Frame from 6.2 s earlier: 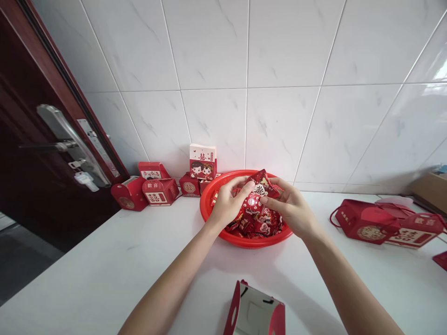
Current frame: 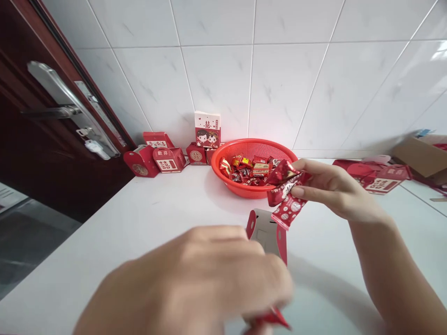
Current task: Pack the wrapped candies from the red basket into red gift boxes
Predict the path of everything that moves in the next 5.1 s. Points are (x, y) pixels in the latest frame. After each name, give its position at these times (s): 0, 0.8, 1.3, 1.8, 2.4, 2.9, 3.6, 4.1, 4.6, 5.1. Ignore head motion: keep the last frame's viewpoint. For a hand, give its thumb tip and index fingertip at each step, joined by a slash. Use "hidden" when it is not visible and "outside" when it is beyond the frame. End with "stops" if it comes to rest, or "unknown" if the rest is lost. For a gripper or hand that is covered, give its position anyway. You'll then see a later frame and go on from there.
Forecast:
bunch of red candy packets: (286, 192) (289, 216) (278, 216) (279, 238) (278, 239) (263, 246) (267, 240) (270, 234) stops
small red wrapped candy: (271, 318) (241, 228) (245, 224) (246, 225) (248, 227) hidden hidden hidden hidden hidden
red gift box with cord handles: (267, 237) (268, 248) (264, 244) (266, 245) (267, 246) (267, 249) (273, 242) (275, 238) (276, 237) (277, 234)
left hand: (256, 306)/(299, 314) (247, 232)/(250, 238) (256, 246)/(241, 233) unknown
right hand: (293, 189)/(285, 177) (289, 212)/(281, 209) (282, 207)/(279, 212) (287, 226)/(288, 234) (289, 227)/(286, 236) (289, 247)/(273, 252) (281, 232)/(280, 245) (279, 225)/(273, 229) unknown

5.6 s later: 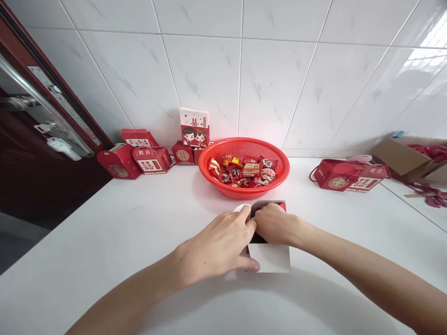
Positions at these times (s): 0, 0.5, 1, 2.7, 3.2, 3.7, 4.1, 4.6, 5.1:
bunch of red candy packets: (260, 238) (264, 236) (262, 237) (277, 237) stops
red gift box with cord handles: (267, 237) (268, 238) (268, 238) (278, 232) (282, 237) (280, 248) (263, 228) (261, 227) (264, 230)
left hand: (259, 270)/(248, 244) (257, 269)/(248, 244) (257, 269)/(247, 245) (268, 221)/(271, 230) (267, 224)/(276, 230) (274, 249)/(273, 220) (251, 212)/(266, 198) (251, 211)/(258, 207) (253, 228)/(254, 209)
right hand: (262, 227)/(263, 234) (274, 231)/(261, 231) (275, 235)/(272, 241) unknown

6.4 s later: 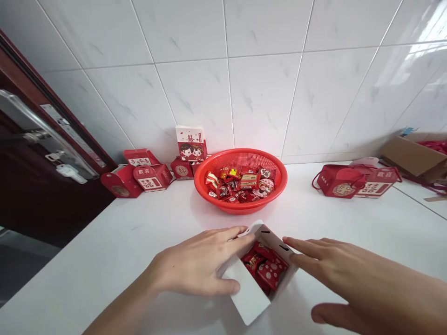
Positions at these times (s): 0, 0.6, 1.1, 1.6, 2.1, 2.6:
red gift box with cord handles: (261, 271) (266, 260) (262, 257) (262, 261) (263, 260) (263, 246)
left hand: (238, 290)/(260, 235) (251, 287)/(267, 240) (253, 249)/(259, 241) (252, 250)/(265, 220) (264, 268)/(255, 253) (278, 260)/(263, 241)
right hand: (312, 310)/(281, 259) (307, 298)/(282, 255) (303, 300)/(281, 278) (277, 251)/(280, 254) (273, 251)/(285, 242) (268, 267)/(272, 246)

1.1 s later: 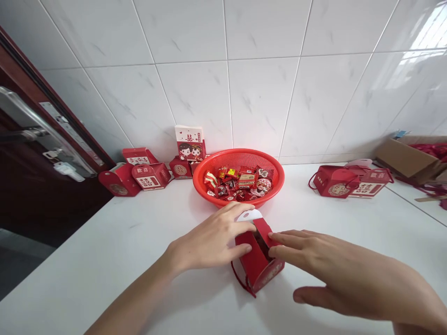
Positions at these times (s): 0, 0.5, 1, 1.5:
red gift box with cord handles: (258, 253) (259, 257) (260, 256) (259, 243)
left hand: (250, 246)/(256, 238) (249, 247)/(262, 218) (260, 264)/(252, 250) (273, 256)/(260, 238)
right hand: (297, 294)/(276, 274) (273, 247)/(276, 250) (269, 248)/(281, 240) (264, 263)/(268, 243)

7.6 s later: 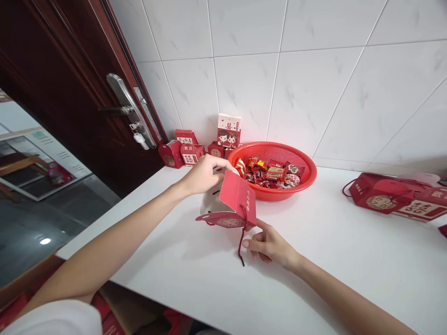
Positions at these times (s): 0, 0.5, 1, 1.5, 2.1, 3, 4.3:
red gift box with a loose cord: (229, 203) (208, 206) (221, 223) (225, 224) (227, 220) (219, 211) (227, 220)
left hand: (234, 176)/(240, 179) (218, 179)/(221, 186) (226, 195)/(239, 205) (244, 203)/(233, 213) (263, 219)/(271, 208) (263, 216)/(276, 203) (240, 199)/(238, 200)
right hand: (241, 245)/(240, 235) (270, 235)/(275, 240) (275, 202)/(279, 203) (274, 206)/(277, 203) (272, 209)/(269, 210) (270, 214)/(266, 213) (259, 224)/(253, 226)

